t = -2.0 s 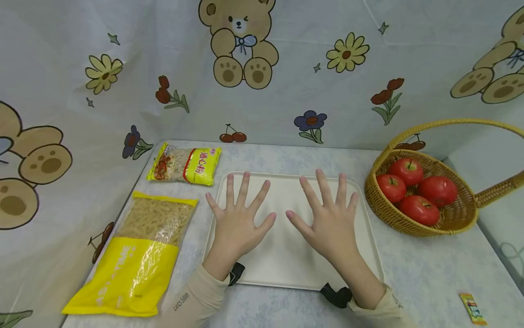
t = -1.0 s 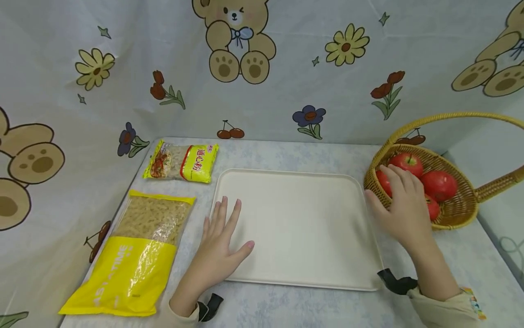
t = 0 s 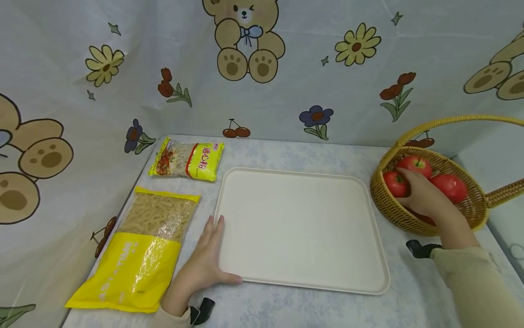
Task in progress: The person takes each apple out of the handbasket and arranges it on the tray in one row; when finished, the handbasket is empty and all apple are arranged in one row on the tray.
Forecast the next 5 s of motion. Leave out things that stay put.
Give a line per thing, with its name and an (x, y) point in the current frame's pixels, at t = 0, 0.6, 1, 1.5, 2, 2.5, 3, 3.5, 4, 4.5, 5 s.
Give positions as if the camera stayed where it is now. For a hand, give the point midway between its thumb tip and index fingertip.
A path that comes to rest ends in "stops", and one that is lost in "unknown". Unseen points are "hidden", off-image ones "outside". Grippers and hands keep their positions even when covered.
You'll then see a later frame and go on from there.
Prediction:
red apple: (396, 184) (405, 179) (399, 181) (306, 183) (254, 179) (238, 178) stops
red apple: (424, 217) (424, 217) (424, 217) (424, 217) (424, 217) (424, 217) (424, 217) (424, 217) (424, 217) (423, 204) (424, 199)
right hand: (397, 183) (407, 177) (400, 180) (308, 183) (255, 179) (239, 178) (238, 178) (288, 181) (405, 184) (425, 202) (424, 197)

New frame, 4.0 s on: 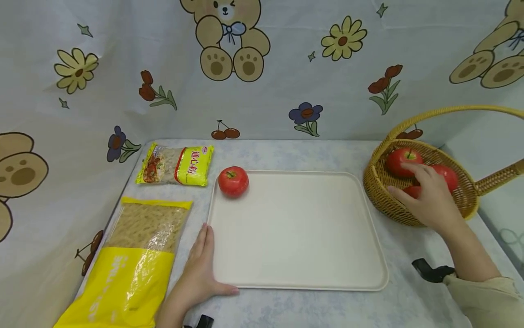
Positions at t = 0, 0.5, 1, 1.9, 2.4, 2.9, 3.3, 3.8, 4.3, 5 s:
red apple: (413, 193) (416, 197) (417, 193) (369, 174) (315, 178) (281, 181) (266, 181) stops
right hand: (398, 179) (418, 195) (417, 189) (366, 171) (314, 175) (280, 180) (264, 180) (262, 179) (276, 179) (375, 171)

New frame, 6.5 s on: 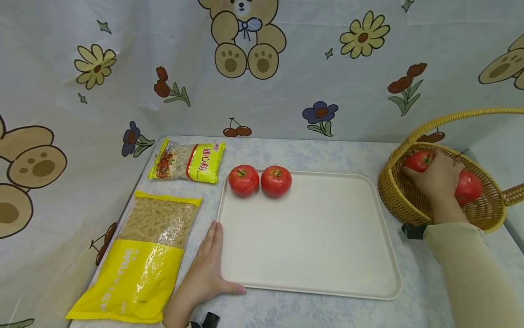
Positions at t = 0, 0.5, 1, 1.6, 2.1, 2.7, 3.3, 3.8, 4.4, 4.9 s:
red apple: (421, 162) (413, 165) (412, 167) (432, 174) (387, 177) (328, 177) (307, 180) (305, 183) stops
right hand: (424, 159) (417, 163) (415, 164) (431, 169) (385, 176) (328, 174) (306, 180) (304, 182) (318, 182) (387, 183)

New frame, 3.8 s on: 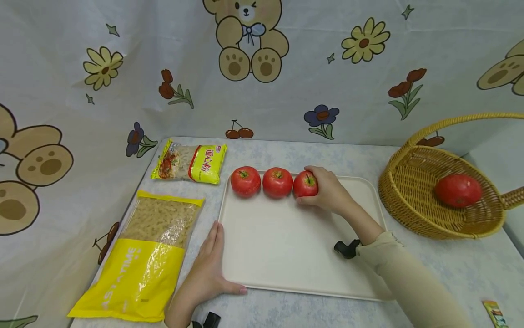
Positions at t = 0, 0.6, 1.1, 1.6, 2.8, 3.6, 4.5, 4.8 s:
red apple: (458, 190) (458, 190) (458, 190) (451, 189) (447, 192) (445, 194) (440, 195) (440, 195)
right hand: (305, 184) (319, 184) (387, 185) (451, 184) (454, 188) (449, 192) (443, 193) (441, 194)

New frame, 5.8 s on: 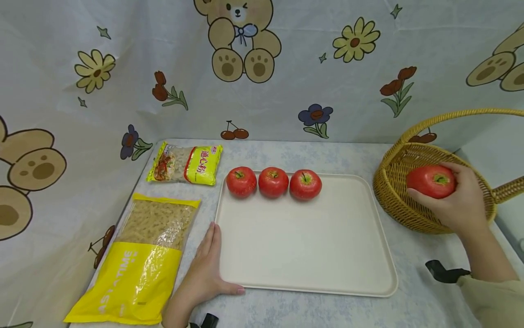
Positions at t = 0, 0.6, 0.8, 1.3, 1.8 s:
red apple: (432, 182) (370, 180) (352, 182) (342, 184) (339, 187)
right hand: (432, 176) (369, 178) (352, 179) (343, 179) (340, 184)

